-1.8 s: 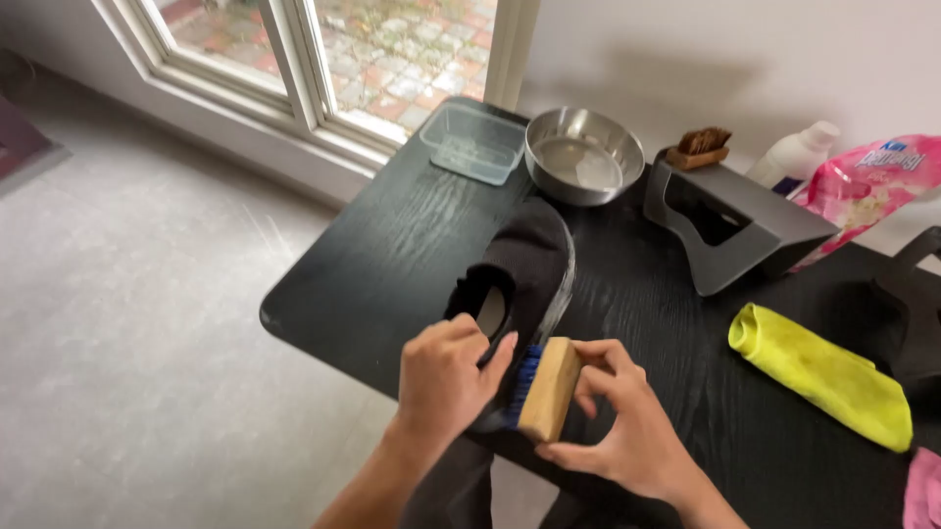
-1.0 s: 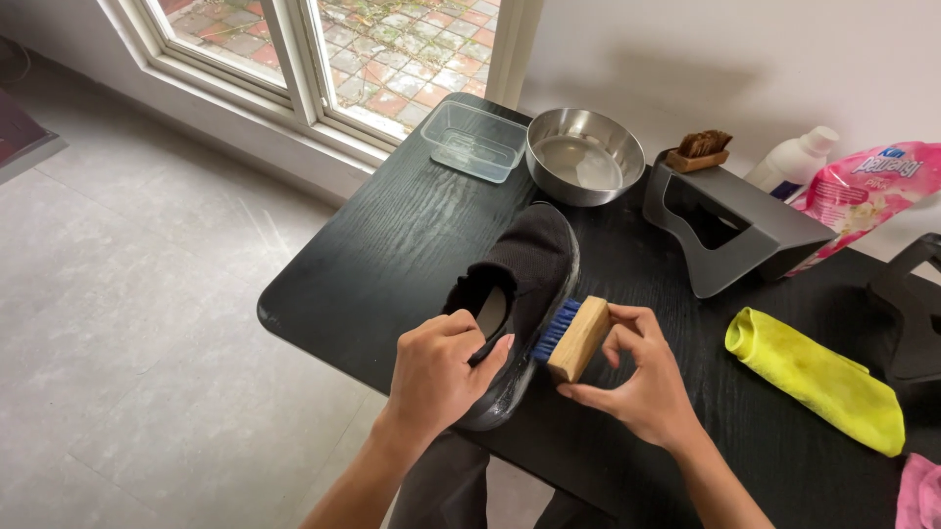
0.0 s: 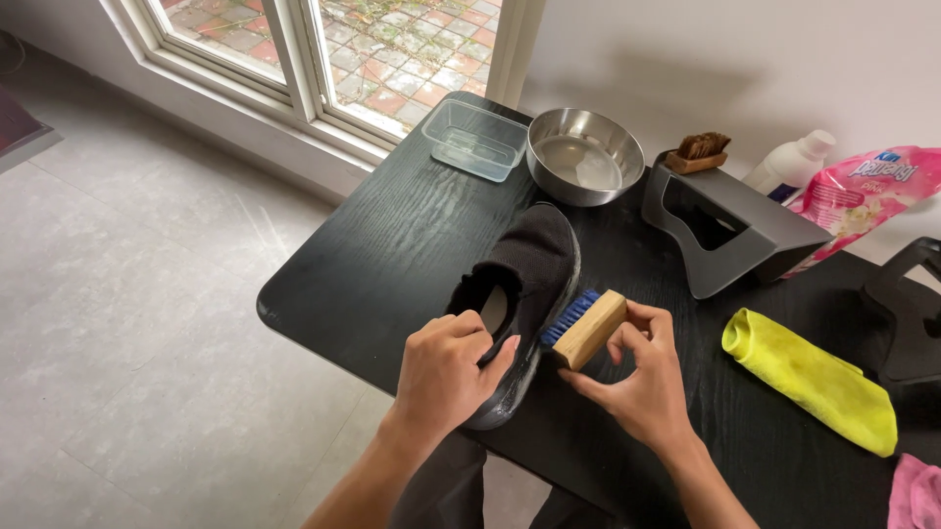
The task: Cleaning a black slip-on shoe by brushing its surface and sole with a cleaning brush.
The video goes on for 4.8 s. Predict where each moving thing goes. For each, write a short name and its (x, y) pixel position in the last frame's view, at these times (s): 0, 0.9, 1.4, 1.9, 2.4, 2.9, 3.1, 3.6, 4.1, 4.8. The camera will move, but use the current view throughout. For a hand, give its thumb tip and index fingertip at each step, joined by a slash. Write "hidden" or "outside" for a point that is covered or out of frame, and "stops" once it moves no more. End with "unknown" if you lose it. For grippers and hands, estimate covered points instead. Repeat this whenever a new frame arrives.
black slip-on shoe: (512, 301) (519, 302) (523, 306) (522, 307) (520, 306) (520, 306) (520, 308) (519, 306) (525, 304) (537, 312)
wooden brush with blue bristles: (585, 328) (584, 348) (588, 349) (593, 348) (593, 346) (608, 330) (597, 322) (572, 344) (568, 351) (599, 343)
left hand: (514, 337)/(472, 368) (517, 338)/(476, 369) (522, 342)/(480, 373) (522, 342)/(482, 372) (521, 341)/(480, 372) (521, 341)/(480, 372) (523, 342)/(481, 374) (522, 344)/(478, 373) (516, 339)/(475, 369) (530, 349)/(492, 379)
right hand: (569, 376)/(619, 369) (577, 401)/(622, 383) (583, 402)/(632, 387) (584, 402)/(638, 388) (584, 401)/(639, 388) (596, 377)/(648, 380) (582, 367)/(635, 368) (562, 396)/(612, 381) (565, 406)/(614, 384) (594, 391)/(641, 379)

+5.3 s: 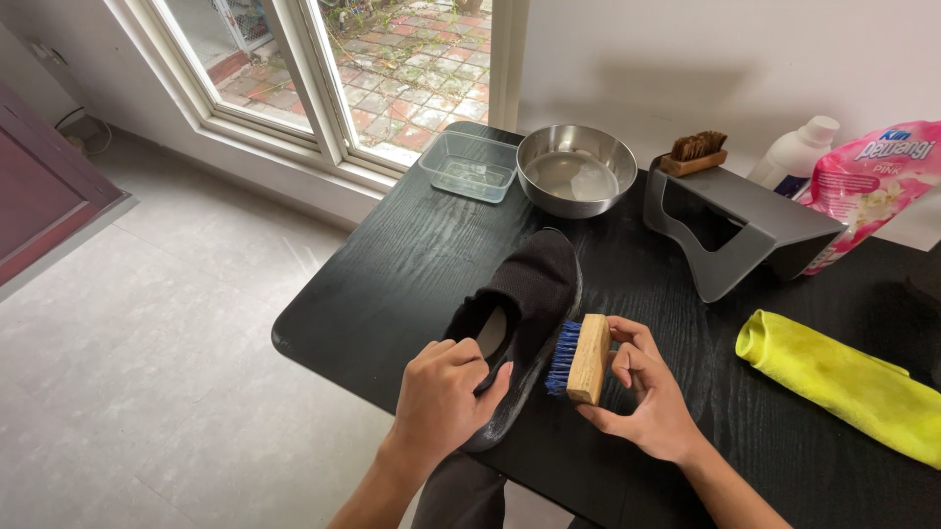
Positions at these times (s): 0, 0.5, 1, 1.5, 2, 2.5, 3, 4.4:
wooden brush with blue bristles: (582, 359) (577, 364) (589, 342) (563, 362) (564, 363) (564, 363) (564, 364) (569, 352)
right hand: (583, 407)/(629, 392) (583, 412)/(625, 393) (581, 387)/(631, 382) (559, 414)/(604, 399) (559, 416)/(604, 401) (558, 417)/(604, 402) (559, 417)/(604, 402) (562, 403)/(612, 395)

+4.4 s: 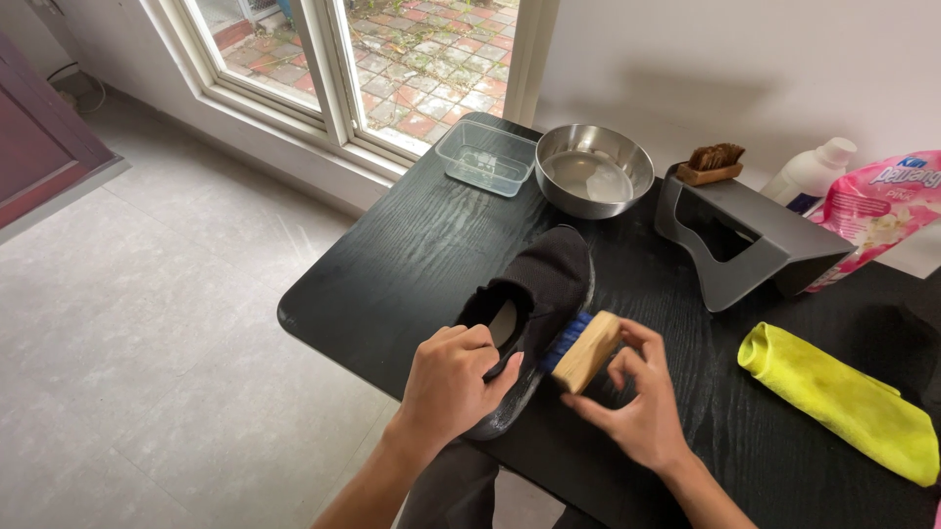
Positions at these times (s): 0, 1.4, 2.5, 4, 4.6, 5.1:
wooden brush with blue bristles: (581, 350) (576, 362) (586, 352) (556, 384) (566, 368) (567, 368)
left hand: (520, 354)/(479, 383) (516, 353)/(476, 380) (513, 350)/(470, 380) stops
right hand: (570, 399)/(622, 394) (564, 415)/(615, 404) (571, 397)/(625, 398) (548, 439)/(599, 419) (556, 419)/(610, 412) (556, 419)/(610, 412)

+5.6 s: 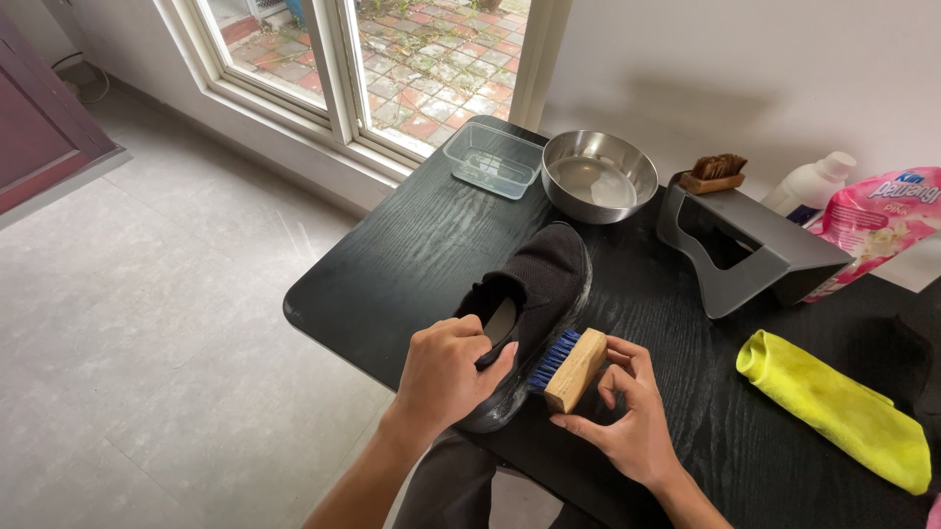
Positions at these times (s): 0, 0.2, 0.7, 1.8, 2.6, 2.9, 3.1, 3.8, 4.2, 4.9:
wooden brush with blue bristles: (570, 369) (579, 360) (545, 396) (506, 449) (549, 419) (556, 408) (531, 432) (523, 439) (562, 405) (610, 350)
right hand: (559, 419)/(611, 412) (563, 405)/(617, 410) (532, 454)/(589, 435) (499, 491)/(540, 502) (521, 467)/(574, 479) (530, 454)/(584, 470) (509, 476)/(562, 491) (508, 486)/(557, 498) (543, 453)/(595, 463) (594, 402)/(647, 402)

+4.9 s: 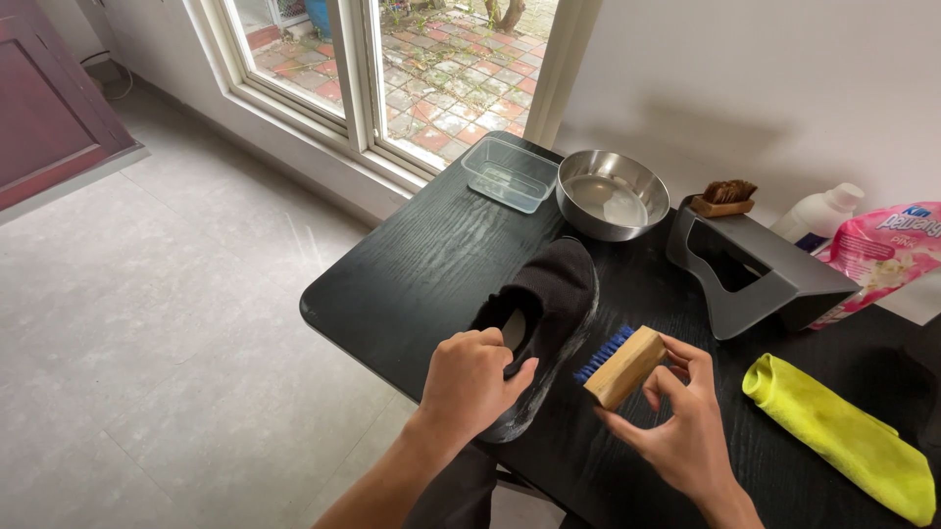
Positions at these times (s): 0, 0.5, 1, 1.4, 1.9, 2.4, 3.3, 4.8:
black slip-on shoe: (529, 326) (530, 325) (532, 326) (533, 327) (523, 318) (522, 317) (516, 320) (512, 318)
wooden brush with blue bristles: (620, 364) (617, 370) (620, 371) (622, 370) (578, 403) (534, 451) stops
right hand: (603, 415)/(656, 417) (600, 420)/(645, 419) (604, 418)/(652, 422) (604, 417)/(653, 422) (557, 452)/(615, 461) (564, 475)/(574, 423) (506, 495)/(548, 524) (512, 500)/(549, 517)

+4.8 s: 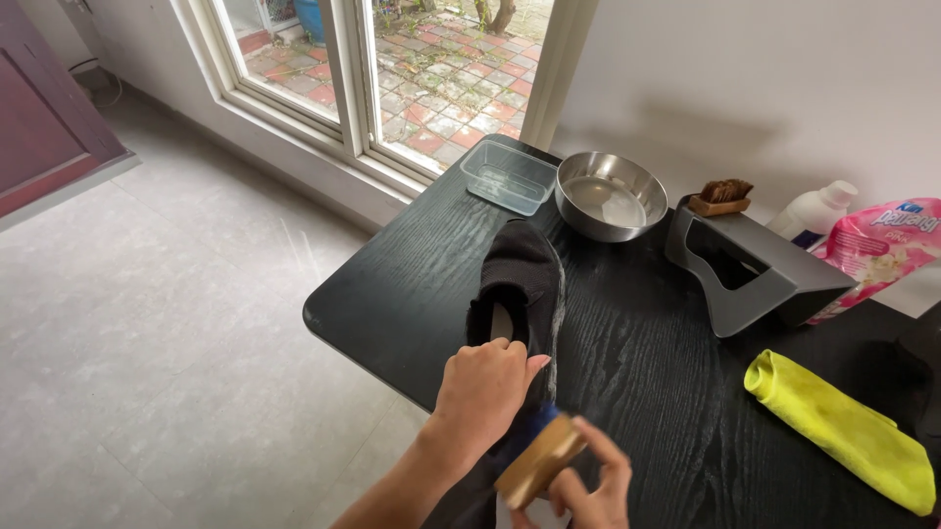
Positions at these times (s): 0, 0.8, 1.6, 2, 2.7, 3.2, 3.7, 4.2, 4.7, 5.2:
wooden brush with blue bristles: (538, 458) (562, 442) (567, 430) (593, 416) (574, 439) (618, 406) (566, 435) (556, 445) (595, 421) (580, 435)
left hand: (547, 358)/(509, 383) (547, 360)/(511, 384) (547, 367)/(497, 383) (568, 347)/(526, 370) (572, 350)/(539, 370) stops
right hand: (521, 506)/(559, 522) (537, 490)/(582, 512) (539, 479)/(595, 488) (568, 467)/(623, 473) (554, 494)/(593, 484) (586, 450)/(629, 451) (540, 489)/(569, 461) (539, 497)/(568, 487) (568, 470)/(610, 464) (550, 483)/(597, 479)

